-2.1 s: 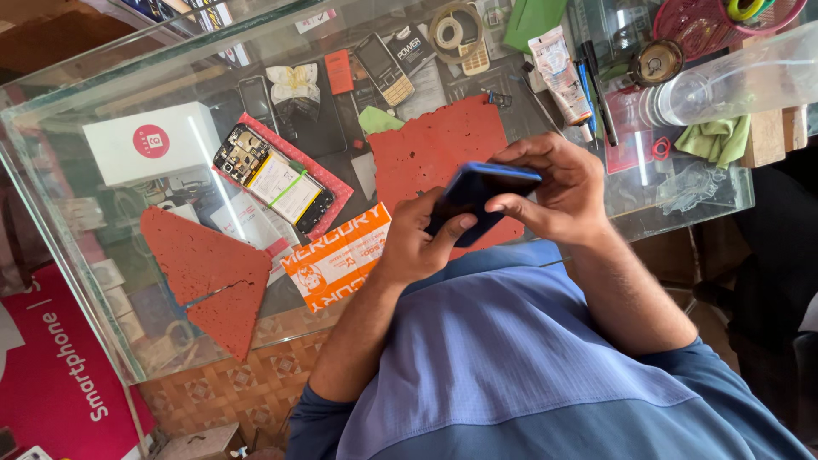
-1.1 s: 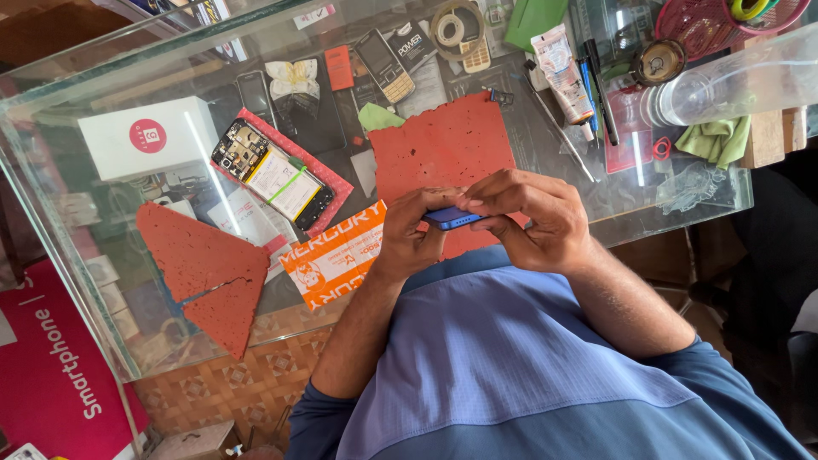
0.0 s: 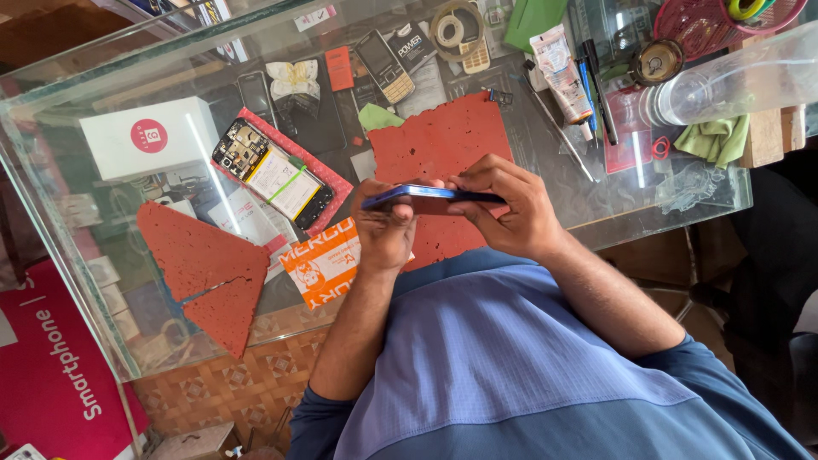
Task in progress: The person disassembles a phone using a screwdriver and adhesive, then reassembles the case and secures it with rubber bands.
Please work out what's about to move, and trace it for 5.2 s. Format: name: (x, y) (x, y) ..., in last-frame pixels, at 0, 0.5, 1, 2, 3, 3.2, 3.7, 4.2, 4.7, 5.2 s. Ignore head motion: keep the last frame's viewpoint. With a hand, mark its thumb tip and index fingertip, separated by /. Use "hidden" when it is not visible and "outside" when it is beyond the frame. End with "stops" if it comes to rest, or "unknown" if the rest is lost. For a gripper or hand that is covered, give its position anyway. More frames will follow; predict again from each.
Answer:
blue smartphone: (432, 198) (431, 200) (442, 199) (478, 186) stops
left hand: (407, 211)/(399, 192) (421, 210)/(416, 198) (427, 211)/(435, 189) (457, 198)/(461, 181) (482, 196)/(467, 188) (482, 195)/(467, 189) (482, 195)/(467, 186) (483, 195)/(470, 189) (481, 196)/(471, 185) (467, 195)/(470, 187)
right hand: (450, 209)/(460, 184) (459, 201)/(455, 193) (463, 207)/(453, 198) (526, 163)/(538, 147) (508, 192)/(496, 186) (517, 194)/(503, 189) (514, 191)/(507, 173) (516, 199)/(486, 185) (509, 203)/(483, 189) (512, 192)/(491, 184)

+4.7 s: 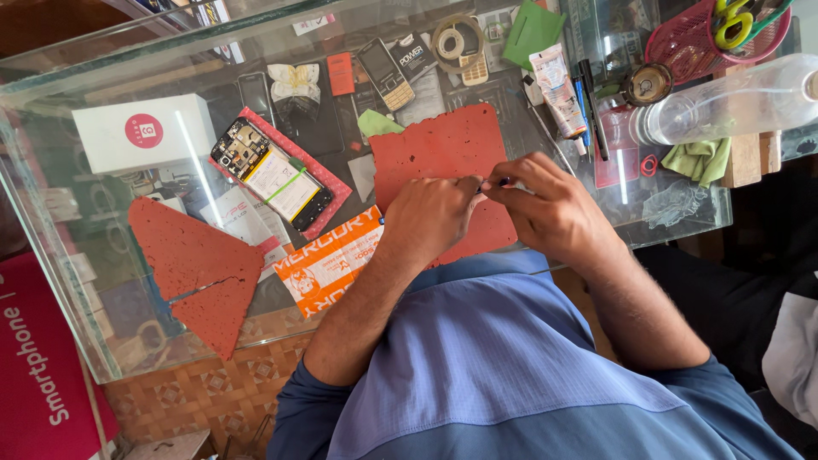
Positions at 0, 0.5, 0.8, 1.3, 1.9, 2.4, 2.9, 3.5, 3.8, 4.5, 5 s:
blue smartphone: (482, 187) (483, 188) (481, 186) (482, 189) (482, 189) (479, 215) (458, 228) (455, 236) (432, 227) (434, 201) (455, 195)
left hand: (482, 198)/(473, 187) (470, 197)/(472, 189) (467, 196)/(469, 191) (473, 194)/(469, 190) (465, 197)/(475, 183) (469, 223)/(466, 205) (443, 219)/(451, 209) (456, 237)/(451, 228) (402, 235)/(405, 218) (403, 217)/(423, 197) (427, 211)/(440, 189)
right hand: (512, 205)/(488, 189) (513, 195)/(495, 186) (519, 194)/(501, 179) (513, 201)/(499, 184) (508, 200)/(510, 161) (485, 242)/(500, 185) (481, 229)/(491, 214) (469, 238)/(477, 221) (466, 234)/(461, 201) (470, 204)/(453, 194) (498, 201)/(480, 182)

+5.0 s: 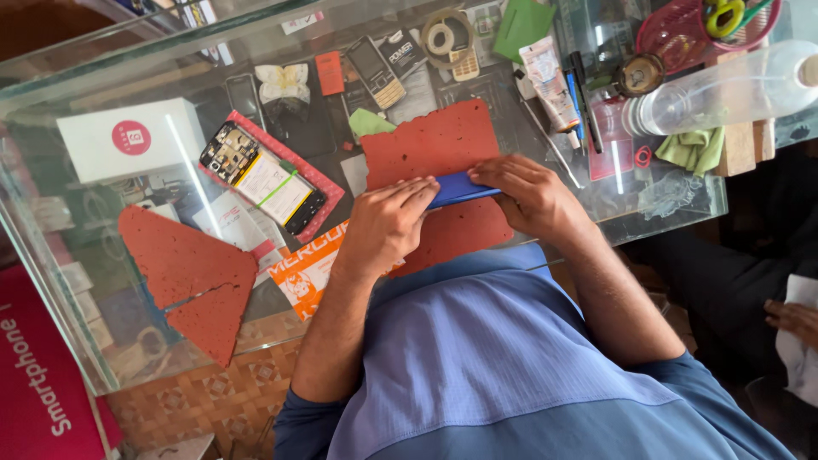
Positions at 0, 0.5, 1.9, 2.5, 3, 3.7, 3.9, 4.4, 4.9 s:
blue smartphone: (447, 190) (463, 183) (458, 181) (461, 182) (461, 185) (450, 187) (458, 201) (443, 206) (438, 211)
bunch of colored rubber bands: hidden hidden hidden (561, 213) (582, 206) (534, 154) stops
left hand: (420, 208)/(432, 185) (437, 196)/(450, 168) (441, 198)/(448, 167) (439, 196)/(447, 167) (436, 197)/(443, 176) (425, 206)/(429, 201) (435, 212)/(441, 201) (412, 226)/(430, 201) (413, 231)/(431, 203)
right hand: (490, 196)/(471, 177) (530, 216)/(527, 196) (579, 121)/(585, 111) (554, 231)/(556, 215) (575, 239)/(587, 215) (543, 183)/(548, 154) (493, 221)/(494, 188) (485, 205)/(483, 192) (467, 216)/(460, 207)

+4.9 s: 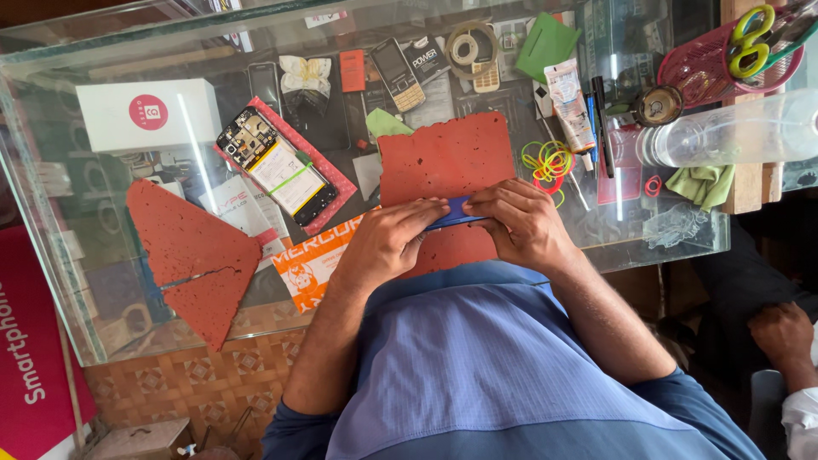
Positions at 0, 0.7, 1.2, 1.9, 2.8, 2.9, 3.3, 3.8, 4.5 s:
blue smartphone: (449, 213) (457, 222) (452, 201) (450, 232) (487, 245) (475, 251) (427, 216) (421, 225) (424, 236)
left hand: (421, 231)/(443, 205) (425, 232)/(449, 212) (423, 208)/(427, 193) (442, 240)/(451, 219) (455, 254)/(472, 227) (461, 257)/(477, 229) (419, 226)/(438, 204) (394, 223)/(405, 191) (378, 218)/(390, 198)
right hand: (477, 222)/(471, 211) (487, 227)/(478, 210) (484, 212)/(485, 197) (481, 231)/(485, 212) (507, 252)/(515, 237) (499, 256)/(503, 238) (520, 256)/(514, 212) (468, 261)/(484, 249) (465, 277)/(476, 249)

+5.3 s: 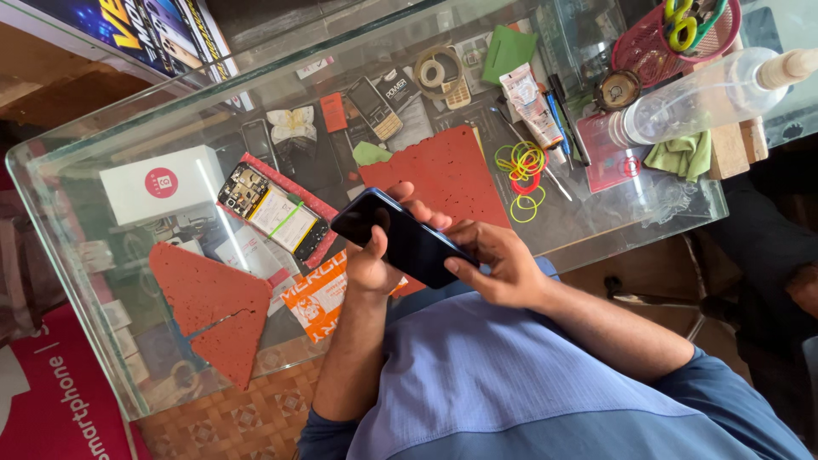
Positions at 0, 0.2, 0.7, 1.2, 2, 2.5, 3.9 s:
blue smartphone: (404, 239) (394, 233) (391, 227) (386, 226) (390, 230) (417, 233) (432, 271)
bunch of colored rubber bands: (521, 169) (521, 169) (503, 172) (488, 169) (486, 177) (477, 176) (494, 184)
green rubber band: hidden hidden hidden hidden (490, 155) (480, 168) (471, 251)
left hand: (377, 236)/(403, 194) (379, 220)/(400, 181) (398, 204)/(402, 182) (394, 204)/(399, 180) (403, 208)/(409, 187) (434, 226)/(450, 201) (449, 288)/(462, 262)
right hand: (449, 267)/(447, 248) (485, 236)/(474, 219) (516, 168)/(509, 152) (510, 161)/(501, 148) (491, 166)/(492, 161) (481, 182)/(478, 182) (470, 270)/(460, 253)

